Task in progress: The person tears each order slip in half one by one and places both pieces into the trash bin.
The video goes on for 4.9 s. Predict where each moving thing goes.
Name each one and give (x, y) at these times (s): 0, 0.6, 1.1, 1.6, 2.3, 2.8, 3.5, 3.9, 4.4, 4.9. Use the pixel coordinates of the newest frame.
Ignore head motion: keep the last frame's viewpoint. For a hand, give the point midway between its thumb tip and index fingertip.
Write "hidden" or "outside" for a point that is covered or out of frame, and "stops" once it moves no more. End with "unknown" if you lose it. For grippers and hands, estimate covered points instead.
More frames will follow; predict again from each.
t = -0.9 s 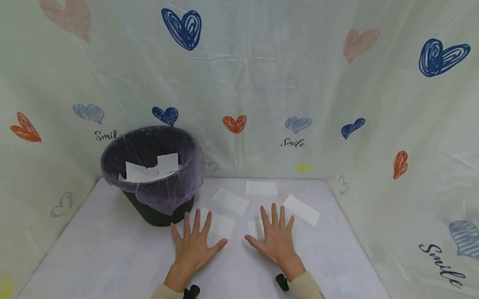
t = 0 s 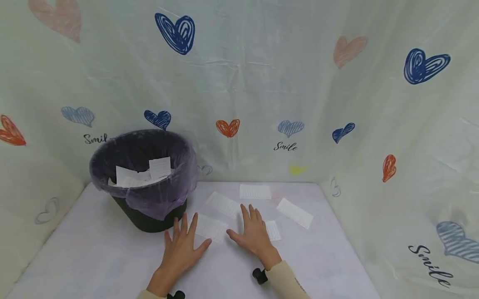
white printed order slip: (210, 228) (210, 228) (210, 228) (204, 224) (209, 237) (214, 241) (222, 242) (222, 242) stops
left hand: (201, 228) (194, 229) (194, 228) (189, 226) (198, 228) (206, 232) (214, 234) (217, 236) stops
right hand: (233, 219) (215, 219) (213, 221) (212, 224) (212, 235) (212, 237) (218, 235) stops

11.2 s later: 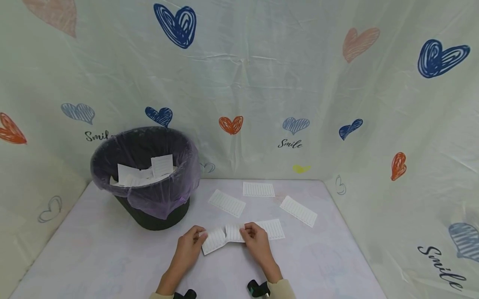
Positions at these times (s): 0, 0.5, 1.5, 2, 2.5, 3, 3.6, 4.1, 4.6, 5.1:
white printed order slip: (225, 238) (225, 237) (224, 237) (225, 237) (224, 237) (212, 239) (210, 237) (208, 233) (205, 221) (188, 207)
torn half of white order slip: hidden hidden hidden hidden hidden (236, 233) (236, 234) (235, 226) (230, 212) (219, 197)
left hand: (203, 236) (203, 235) (203, 236) (202, 236) (201, 235) (200, 234) (198, 234) (199, 228) (194, 218) (176, 199)
right hand: (238, 232) (238, 232) (238, 232) (238, 232) (239, 233) (238, 232) (238, 230) (236, 220) (231, 206) (220, 191)

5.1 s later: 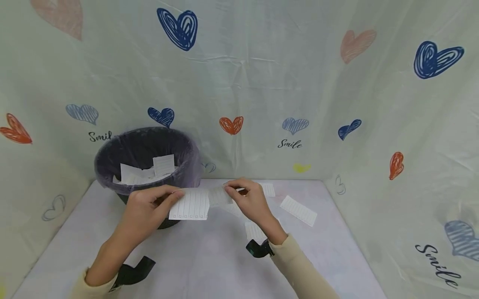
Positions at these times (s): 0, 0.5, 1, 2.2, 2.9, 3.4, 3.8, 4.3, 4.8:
white printed order slip: (189, 205) (176, 174) (158, 164) (140, 159) (139, 167) (136, 169) (137, 171) (143, 175) (143, 175)
torn half of white order slip: (220, 196) (207, 180) (196, 159) (178, 150) (168, 150) (167, 154) (170, 154) (168, 155) (162, 172)
left hand: (178, 196) (158, 177) (140, 165) (123, 165) (118, 166) (118, 163) (120, 163) (125, 160) (135, 160)
right hand: (221, 190) (207, 173) (200, 151) (183, 142) (174, 144) (173, 146) (173, 147) (171, 148) (183, 145)

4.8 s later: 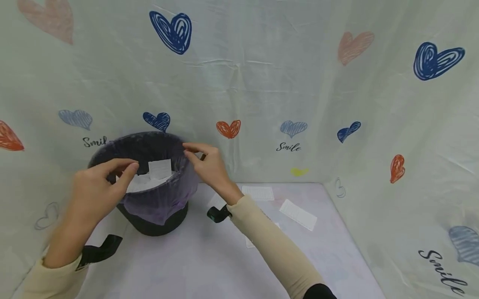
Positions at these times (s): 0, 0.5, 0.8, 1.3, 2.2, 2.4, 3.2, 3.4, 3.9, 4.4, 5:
white printed order slip: (258, 237) (258, 237) (258, 237) (258, 237) (262, 235) (263, 236) (260, 242) (257, 243) (246, 243) (242, 242) (237, 243)
left hand: (129, 167) (178, 193) (199, 205) (237, 227) (248, 237) (249, 238) (244, 240) (242, 239) (236, 233) (233, 232) (231, 234)
right hand: (178, 150) (209, 163) (228, 182) (256, 214) (267, 227) (267, 228) (262, 232) (258, 233) (245, 234) (240, 233) (234, 234)

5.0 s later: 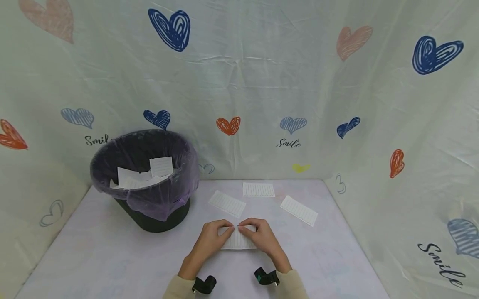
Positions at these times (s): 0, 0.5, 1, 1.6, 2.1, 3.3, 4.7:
left hand: (232, 230) (231, 231) (230, 233) (228, 232) (224, 230) (212, 238) (211, 238)
right hand: (235, 230) (233, 231) (232, 233) (231, 233) (239, 229) (244, 234) (244, 235)

